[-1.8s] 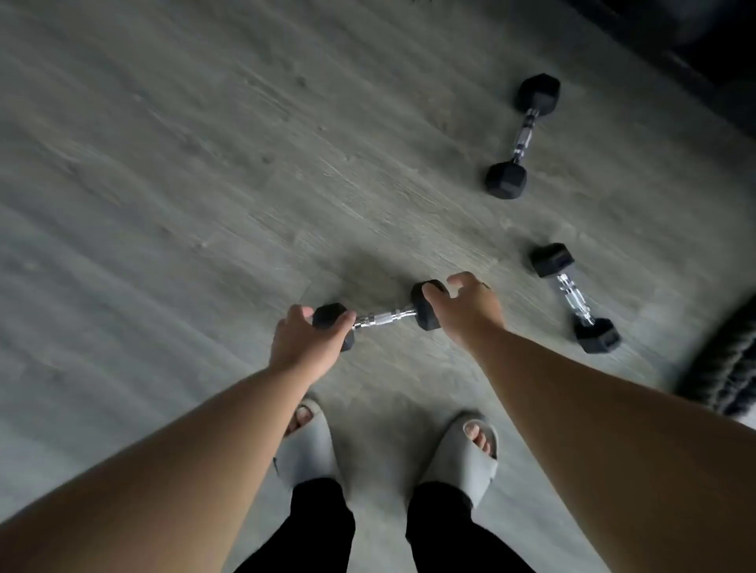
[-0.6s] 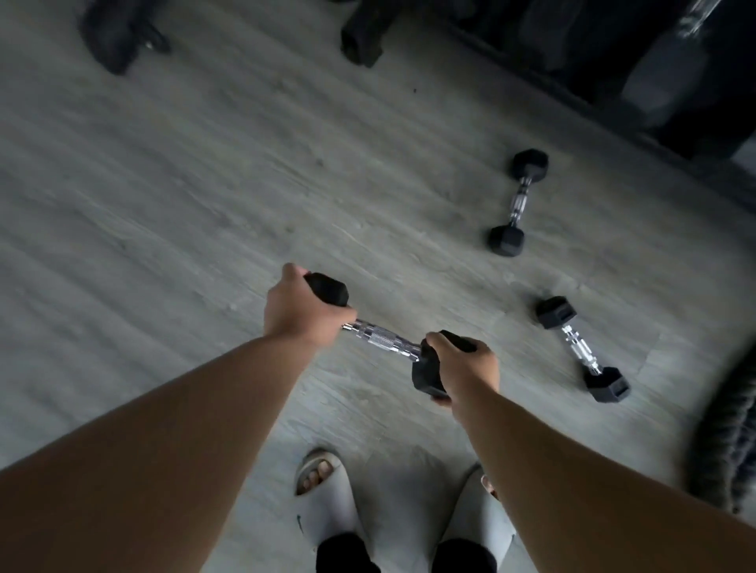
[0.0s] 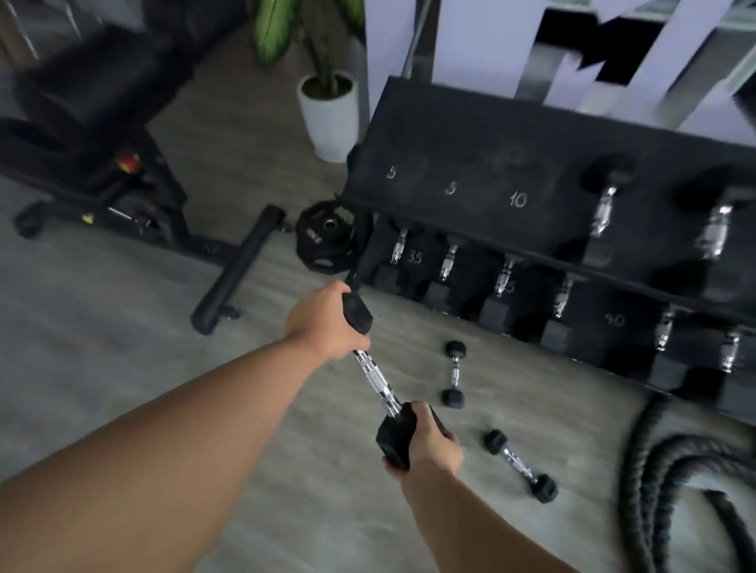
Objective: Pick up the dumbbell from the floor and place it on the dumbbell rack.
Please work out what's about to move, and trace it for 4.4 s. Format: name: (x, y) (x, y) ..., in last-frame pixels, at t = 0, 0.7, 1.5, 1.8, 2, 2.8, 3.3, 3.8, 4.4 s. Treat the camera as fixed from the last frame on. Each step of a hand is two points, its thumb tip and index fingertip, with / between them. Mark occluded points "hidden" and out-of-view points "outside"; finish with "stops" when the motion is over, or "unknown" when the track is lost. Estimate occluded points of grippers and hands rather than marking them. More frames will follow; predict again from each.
larger black hex dumbbell: (377, 378) (487, 207) (523, 167) (527, 175) (530, 176) (518, 195) (516, 195) (521, 194) (524, 190)
left hand: (368, 343)/(353, 296) (510, 164)/(502, 114) (533, 135)/(545, 97) (533, 144)/(550, 112) (532, 148)/(555, 117) (515, 172)/(549, 149) (523, 172)/(543, 150) (527, 169)/(549, 149) (530, 167)/(545, 147)
right hand: (405, 402)/(413, 415) (495, 243)/(480, 268) (529, 185)/(523, 230) (537, 191)/(541, 234) (537, 196)/(549, 234) (509, 216)/(529, 247) (520, 212)/(530, 238) (517, 216)/(526, 245) (542, 210)/(541, 241)

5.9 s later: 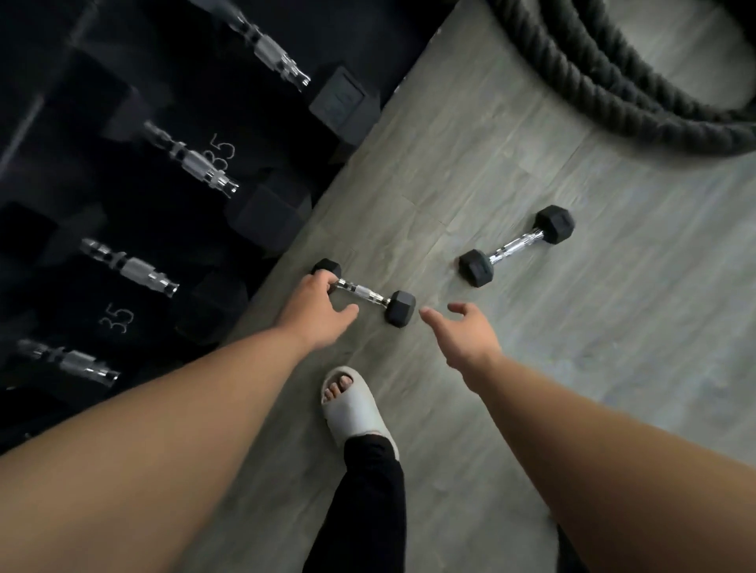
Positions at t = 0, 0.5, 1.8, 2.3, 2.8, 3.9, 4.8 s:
small black hex dumbbell: (364, 293) (364, 295) (486, 235) hidden hidden outside outside
left hand: (355, 307)/(335, 284) (346, 284)/(321, 269) (399, 224)/(335, 113) unknown
right hand: (421, 304)/(447, 305) (383, 297)/(414, 295) (580, 258)/(632, 227) unknown

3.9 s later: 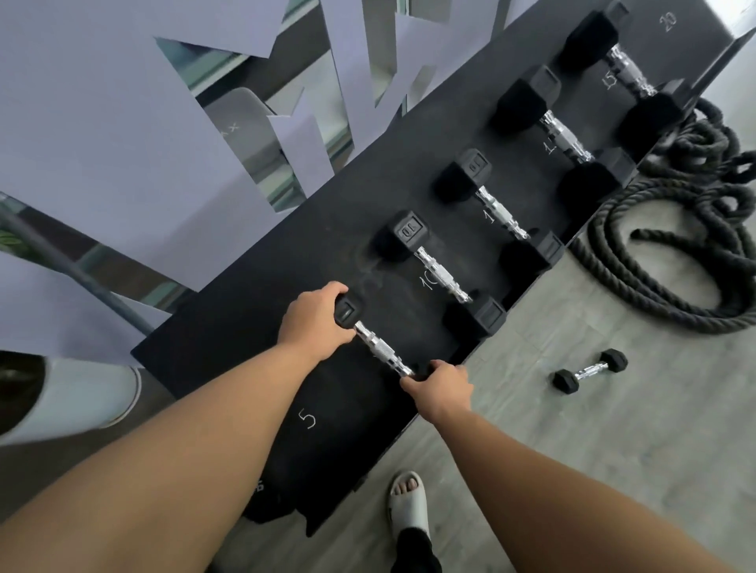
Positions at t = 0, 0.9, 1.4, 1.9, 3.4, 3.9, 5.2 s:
small black hex dumbbell: (589, 371) (589, 371) (589, 371) (589, 371) (590, 372) (633, 316) (474, 378)
left hand: (354, 332)/(346, 290) (370, 370)/(355, 332) (726, 393)/(681, 358) (692, 354)/(653, 344) (580, 376)/(562, 375) (620, 315)/(594, 308) (460, 347)/(414, 284)
right hand: (406, 376)/(429, 371) (510, 401)/(518, 383) outside outside (606, 360)/(612, 358) (659, 312)/(666, 311) (498, 413)/(507, 428)

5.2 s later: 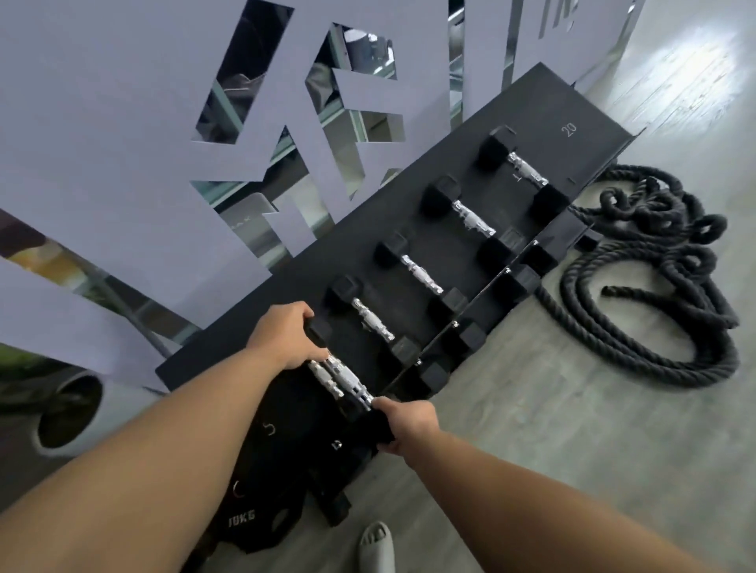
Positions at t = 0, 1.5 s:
small black hex dumbbell: (348, 379) (257, 428)
left hand: (332, 355)/(313, 318) (234, 417)/(242, 374)
right hand: (364, 404)/(378, 419) (280, 426)/(293, 419)

